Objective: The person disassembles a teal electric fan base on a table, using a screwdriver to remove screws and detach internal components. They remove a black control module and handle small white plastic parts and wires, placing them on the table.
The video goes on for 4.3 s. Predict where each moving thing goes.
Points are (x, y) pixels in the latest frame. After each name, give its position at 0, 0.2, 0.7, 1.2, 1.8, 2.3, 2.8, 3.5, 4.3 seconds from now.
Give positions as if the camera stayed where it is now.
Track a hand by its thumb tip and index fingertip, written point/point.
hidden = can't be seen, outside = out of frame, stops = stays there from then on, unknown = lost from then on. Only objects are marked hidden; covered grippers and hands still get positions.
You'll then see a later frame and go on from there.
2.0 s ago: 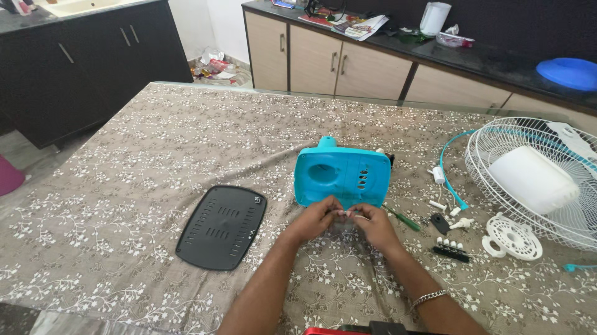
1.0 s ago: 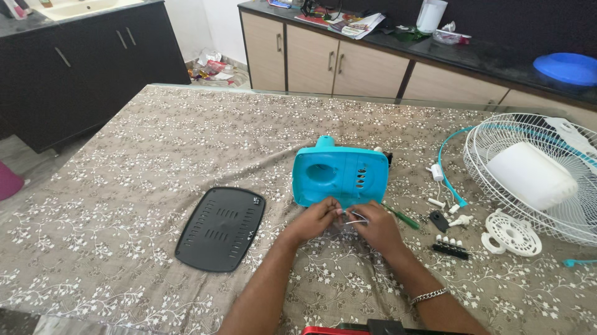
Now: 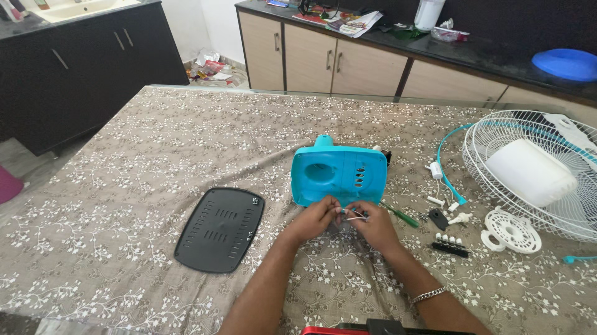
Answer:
teal fan base: (339, 175) (339, 175) (339, 175) (359, 184) (358, 186) (358, 184) (348, 178) (349, 181) (342, 183)
white cylindrical capacitor with leads: hidden (365, 238) (366, 244) (367, 250) stops
left hand: (339, 209)/(338, 211) (339, 209)/(337, 204) (298, 178)/(279, 166) (320, 201)/(313, 173) (318, 207)/(313, 181) (317, 195)/(310, 176) (310, 189)/(304, 178) (312, 193)/(305, 179) (307, 186)/(297, 177)
right hand: (348, 216)/(349, 210) (352, 208)/(348, 210) (329, 243)/(339, 216) (331, 194)/(329, 178) (329, 191)/(327, 186) (328, 189)/(327, 186) (329, 197)/(322, 186) (322, 184)/(320, 180) (329, 201)/(327, 197)

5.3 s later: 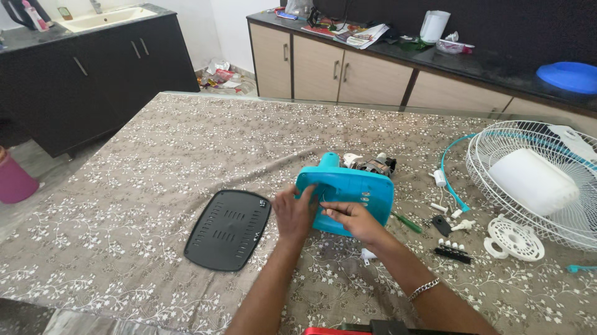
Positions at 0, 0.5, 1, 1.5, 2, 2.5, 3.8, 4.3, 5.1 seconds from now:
teal fan base: (345, 198) (341, 200) (343, 200) (339, 204) (354, 205) (358, 203) (356, 187) stops
white cylindrical capacitor with leads: (368, 254) (368, 254) (368, 254) (368, 254) (368, 254) (368, 254) (368, 254) (373, 249) (352, 222)
metal fan motor: (377, 166) (377, 166) (373, 164) (377, 148) (372, 145) (379, 145) stops
thin fan wires: (323, 200) hidden hidden hidden hidden hidden hidden (335, 190) (334, 194)
left hand: (314, 200)/(313, 187) (316, 197)/(320, 192) (312, 197)/(318, 186) (308, 198)/(313, 184) (321, 197)/(324, 190) (332, 204)/(334, 202) (344, 202)/(345, 196) (343, 202)/(341, 196) (333, 196)/(332, 194)
right hand: (329, 213)/(322, 206) (399, 165)/(403, 164) (359, 171)/(382, 154) (377, 155)/(383, 136) (376, 144)/(378, 126) (381, 204)/(387, 163) (366, 230)/(370, 215) (375, 263)/(363, 245) (354, 201)/(337, 200)

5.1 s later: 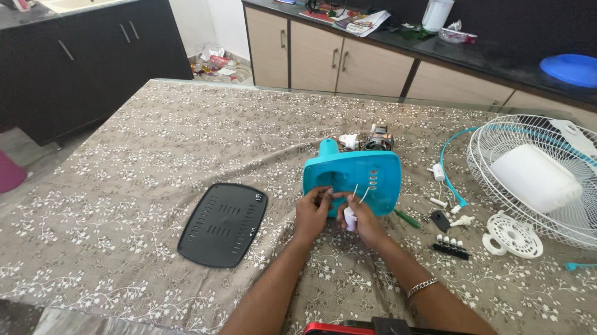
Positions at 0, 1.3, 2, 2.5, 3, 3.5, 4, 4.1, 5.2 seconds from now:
white cylindrical capacitor with leads: (350, 219) (356, 239) stops
left hand: (330, 192)/(329, 189) (332, 201)/(332, 195) (331, 205)/(330, 197) (332, 205)/(331, 191) (332, 206)/(331, 197) (330, 204)/(328, 192) (332, 204)/(332, 198) (332, 203)/(332, 198) (333, 204)/(333, 203)
right hand: (352, 196)/(334, 196) (338, 201)/(333, 197) stops

